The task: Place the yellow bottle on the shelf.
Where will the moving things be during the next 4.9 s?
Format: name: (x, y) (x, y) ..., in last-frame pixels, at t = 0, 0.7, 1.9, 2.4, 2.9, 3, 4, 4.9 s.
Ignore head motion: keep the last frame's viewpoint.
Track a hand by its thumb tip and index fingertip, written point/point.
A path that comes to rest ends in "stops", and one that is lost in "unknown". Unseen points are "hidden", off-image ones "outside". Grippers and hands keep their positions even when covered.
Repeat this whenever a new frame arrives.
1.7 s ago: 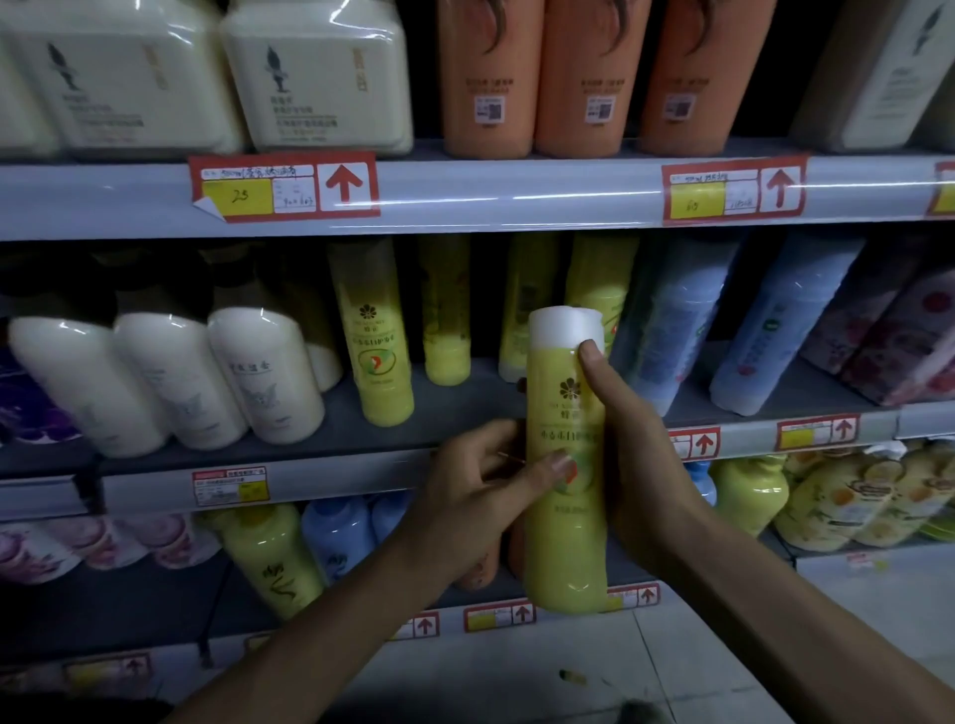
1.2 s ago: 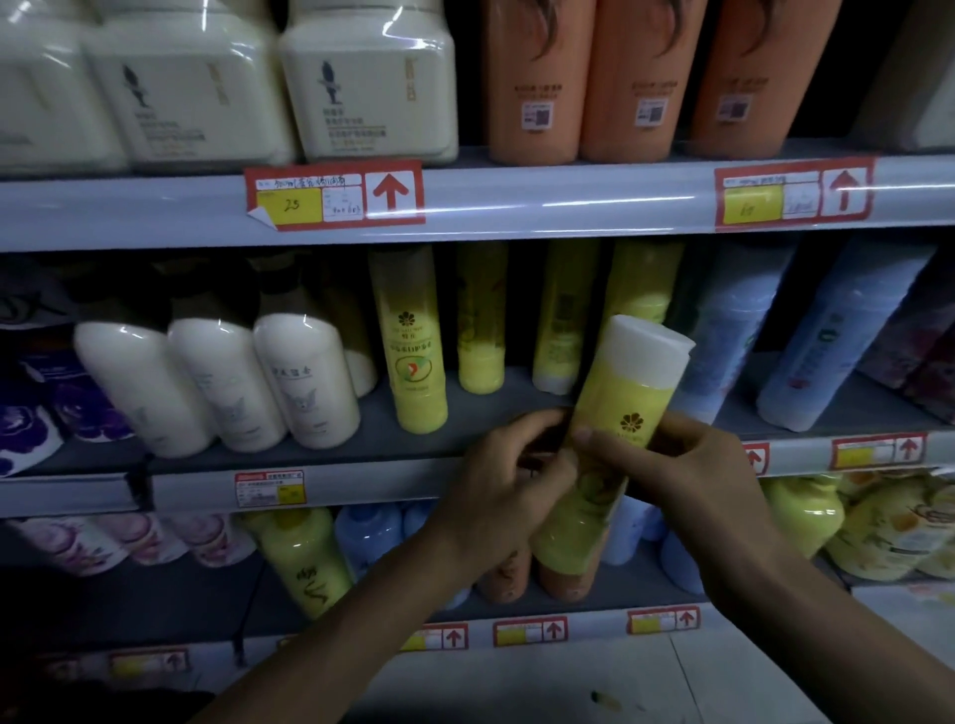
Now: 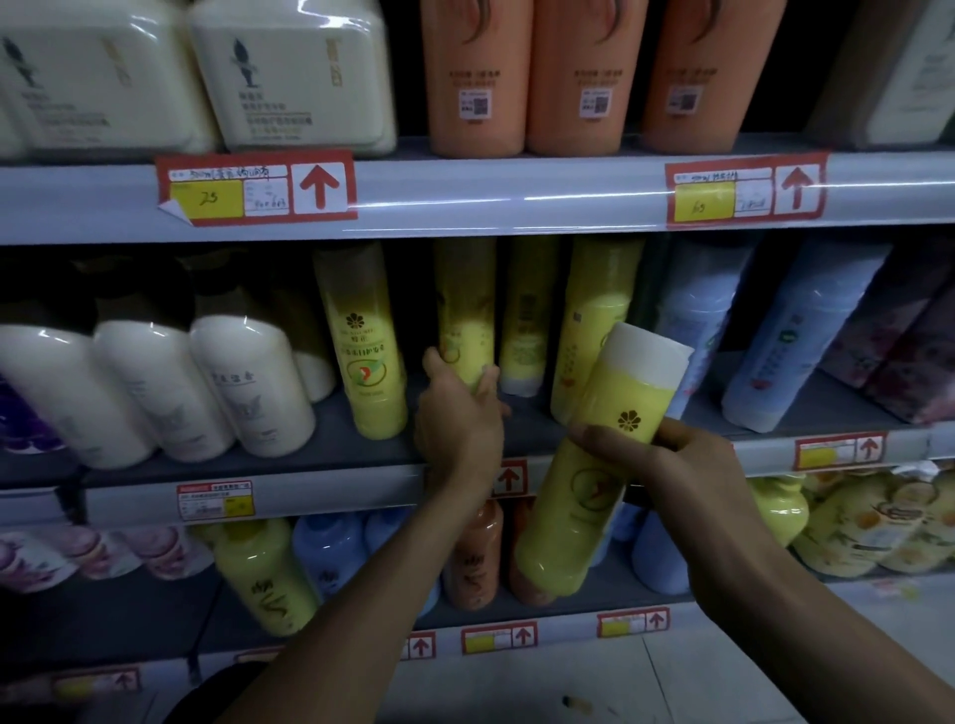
yellow bottle with white cap: (600, 460) (661, 456) (588, 518) (575, 552) (533, 576) (535, 577) (580, 548) (606, 520)
yellow bottle with white cap: (466, 316) (522, 367) hidden (410, 422) (426, 441) (435, 436) (444, 354) (463, 342)
left hand: (487, 363)/(451, 358) (496, 429)/(461, 358) unknown
right hand: (579, 432)/(588, 427) (666, 360)/(590, 380) (530, 453)/(523, 444) (505, 488)/(510, 499) (470, 541)/(474, 503) (466, 542)/(477, 503) (514, 504)/(533, 487) (541, 477)/(568, 456)

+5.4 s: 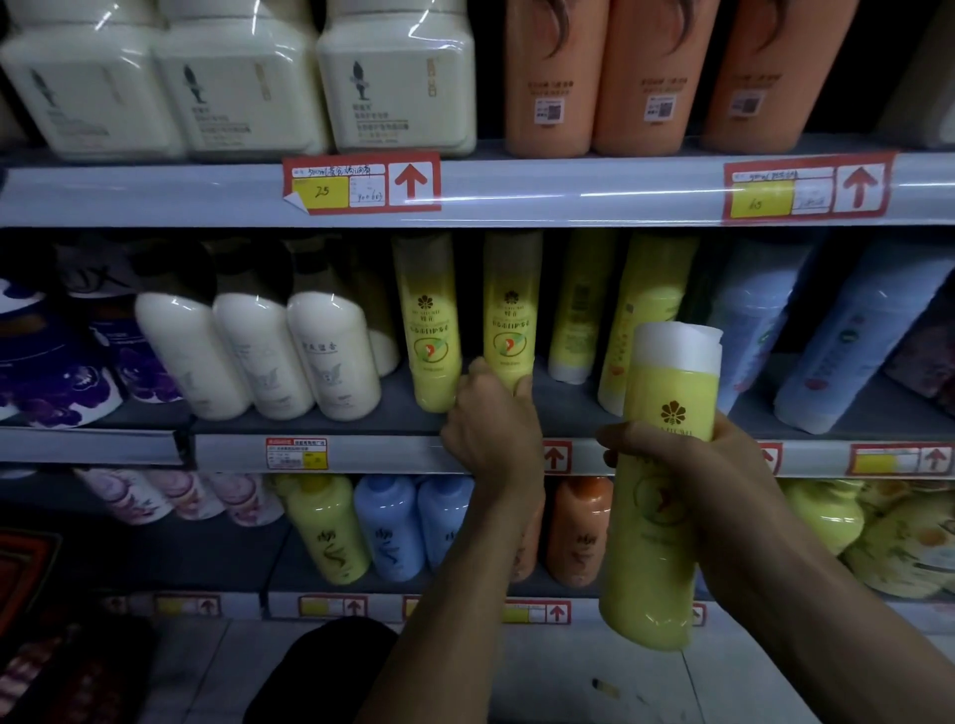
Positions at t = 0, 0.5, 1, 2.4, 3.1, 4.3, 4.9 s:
yellow bottle with white cap: (661, 484) (678, 473) (686, 462) (535, 337) (505, 327) (487, 323) (486, 322)
yellow bottle with white cap: (510, 311) (497, 303) (499, 306) (455, 300) (455, 300) hidden hidden
left hand: (527, 372)/(490, 371) (508, 356)/(492, 375) (518, 369)/(503, 388) (521, 404)/(502, 349) (456, 389)/(413, 360) (451, 385)/(415, 366) (449, 387)/(415, 365)
right hand: (595, 437)/(627, 418) (606, 426)/(629, 408) (617, 421)/(632, 401) (511, 418)/(525, 363) (490, 391)/(523, 337) (499, 399)/(501, 340) (477, 407)/(504, 370)

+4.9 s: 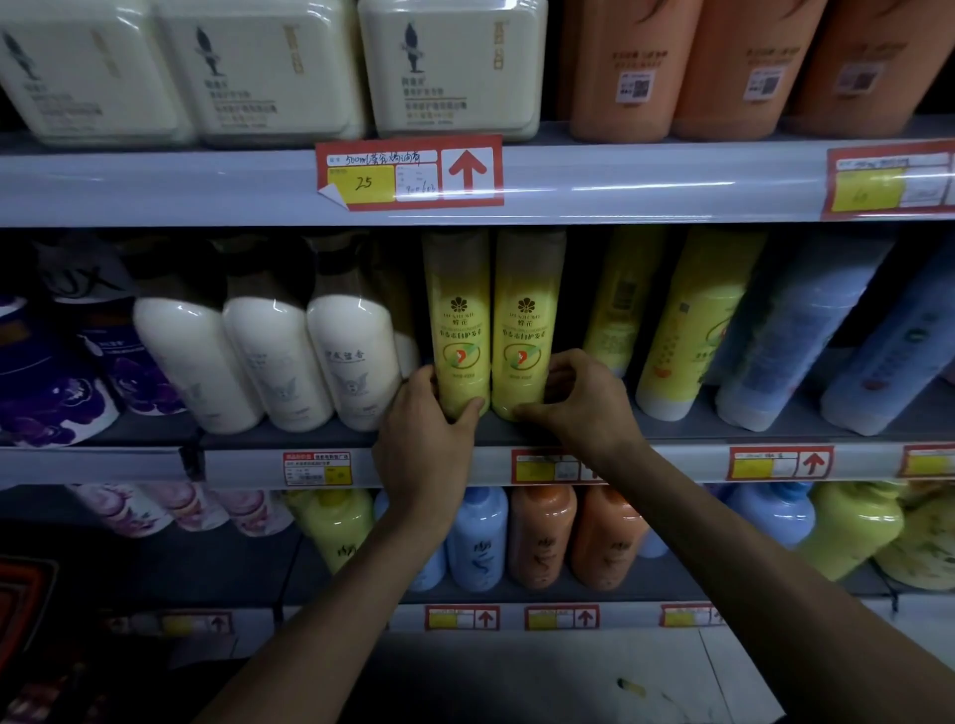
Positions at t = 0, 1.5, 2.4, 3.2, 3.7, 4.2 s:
yellow bottle with white cap: (621, 302) (621, 302) (618, 321) (673, 488) (687, 401) (640, 339)
left hand: (482, 394)/(444, 371) (611, 357)/(569, 323) (635, 374)/(590, 363) (625, 400)/(623, 313) (682, 403)/(661, 361) (644, 363)/(607, 305)
right hand: (512, 414)/(538, 374) (671, 403)/(683, 380) (681, 397)/(678, 402) (695, 480)/(666, 478) (683, 431)/(683, 357) (606, 430)/(634, 380)

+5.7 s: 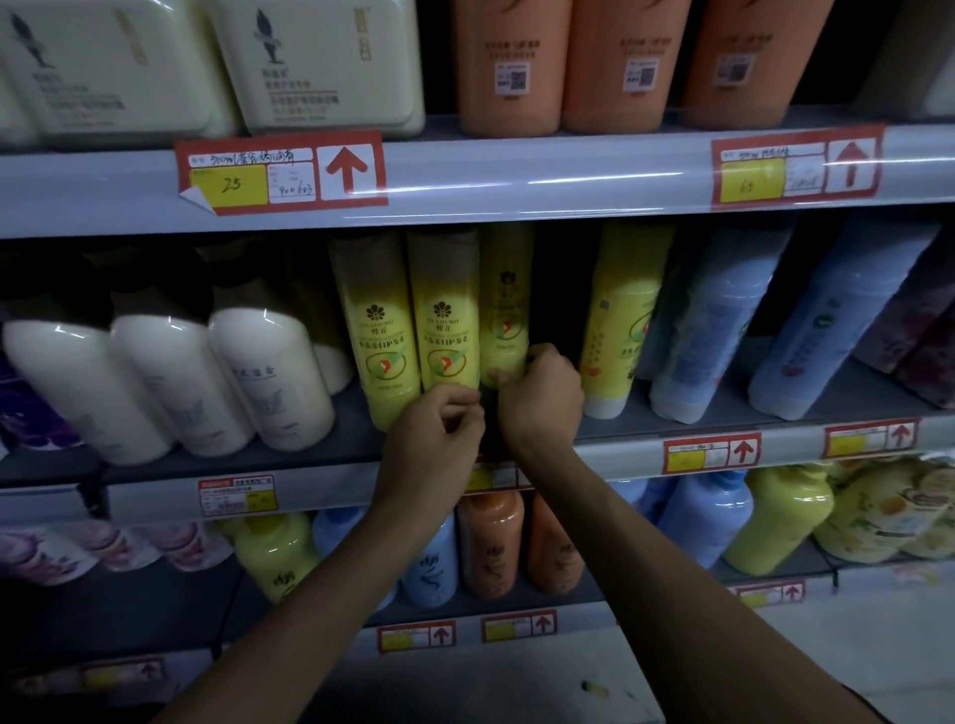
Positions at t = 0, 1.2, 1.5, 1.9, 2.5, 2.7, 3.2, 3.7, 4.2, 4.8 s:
yellow bottle with white cap: (506, 303) (531, 314) stops
yellow bottle with white cap: (622, 318) (622, 318) (626, 316) (611, 324) (538, 357) (538, 379) (597, 383) (577, 418) (576, 336) (526, 333)
left hand: (473, 404)/(483, 393) (587, 389)/(556, 348) (641, 362)/(585, 317) (623, 368)/(573, 328) (594, 408)/(555, 382) (574, 404)/(560, 389) (527, 428)/(516, 378) (577, 495)/(551, 410) (537, 423)/(519, 355) (468, 423)/(489, 377)
right hand: (494, 367)/(524, 362) (611, 421)/(620, 375) (618, 411)/(618, 357) (634, 414)/(625, 375) (602, 354)/(573, 393) (604, 362)/(591, 391) (652, 320)/(643, 334) (592, 390)/(599, 368) (536, 413)/(571, 365) (488, 401)/(546, 360)

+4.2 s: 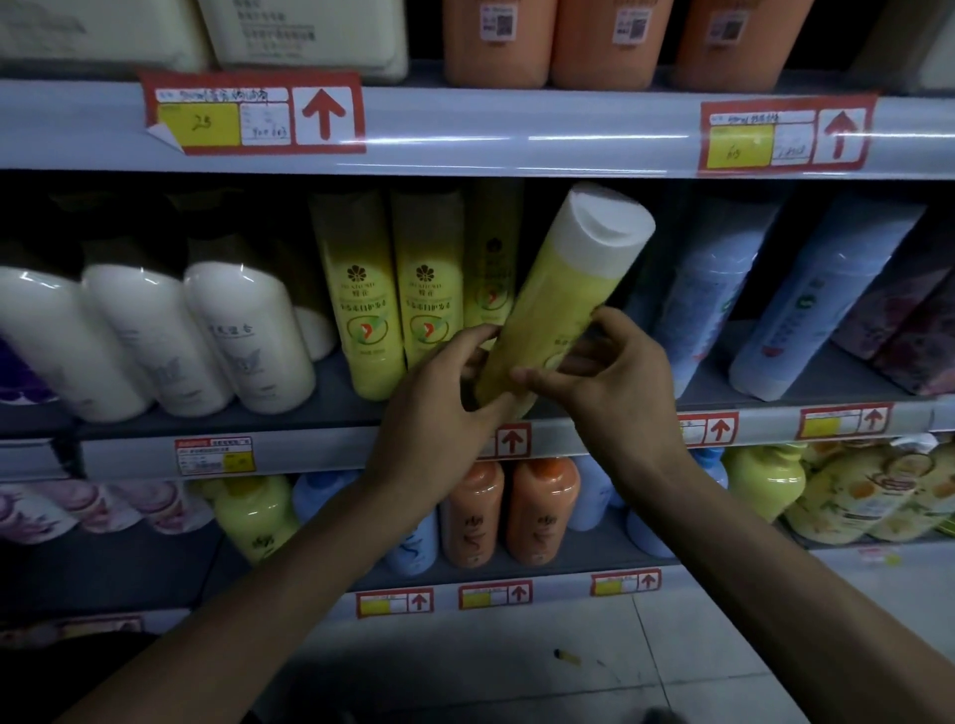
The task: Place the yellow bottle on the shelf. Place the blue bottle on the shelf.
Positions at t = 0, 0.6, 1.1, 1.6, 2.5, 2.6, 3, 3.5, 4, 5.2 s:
yellow bottle with white cap: (557, 303) (510, 301) (503, 297) (500, 293) (490, 293) stops
blue bottle with white cap: (706, 296) (706, 296) (706, 296) (706, 296) (706, 296) (706, 296) (706, 296) (697, 294) (728, 305) (678, 424)
left hand: (516, 392)/(501, 324) (449, 392)/(471, 347) (445, 401)/(464, 353) (456, 398)/(465, 351) (507, 420)/(491, 370) (550, 417)/(528, 359) (696, 369)/(659, 347) (712, 372)/(648, 339) (719, 398)/(695, 353) (679, 398)/(674, 400)
right hand: (515, 381)/(552, 336) (468, 369)/(528, 331) (473, 384)/(516, 355) (462, 374)/(510, 355) (528, 419)/(557, 355) (556, 437)/(592, 364) (715, 427)/(738, 379) (723, 388)/(724, 353) (705, 379)/(731, 310) (716, 442)/(718, 408)

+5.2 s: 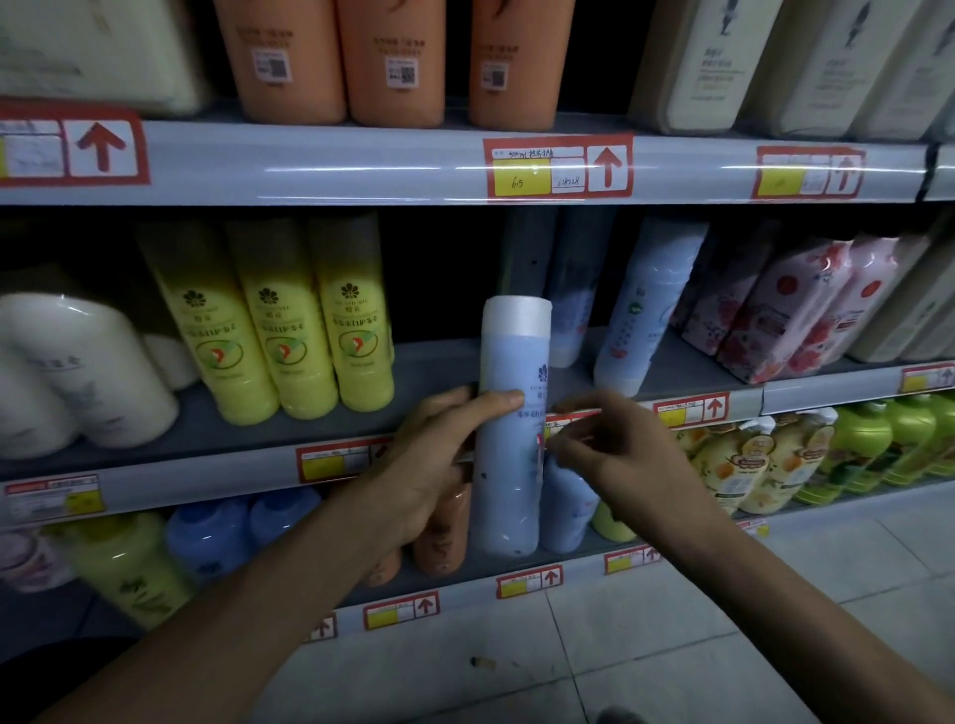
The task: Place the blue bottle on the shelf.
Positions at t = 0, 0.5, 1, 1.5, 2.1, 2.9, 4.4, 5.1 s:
blue bottle with white cap: (510, 425) (486, 382) (524, 309) (480, 300) (466, 293) (456, 282) (469, 278) (469, 278)
blue bottle with white cap: (648, 306) (648, 306) (648, 306) (648, 306) (648, 306) (648, 306) (645, 302) (567, 352)
left hand: (517, 402)/(522, 403) (496, 347)/(506, 360) (515, 331)/(485, 307) (465, 378)/(452, 349) (463, 371)/(468, 377) (458, 365)/(469, 360) (598, 366)/(589, 342) (560, 361)/(540, 335)
right hand: (554, 439)/(555, 408) (470, 465)/(495, 426) (481, 390)/(492, 362) (456, 374)/(476, 339) (474, 389)/(472, 368) (463, 371)/(455, 349) (610, 347)/(643, 327) (620, 379)/(620, 309)

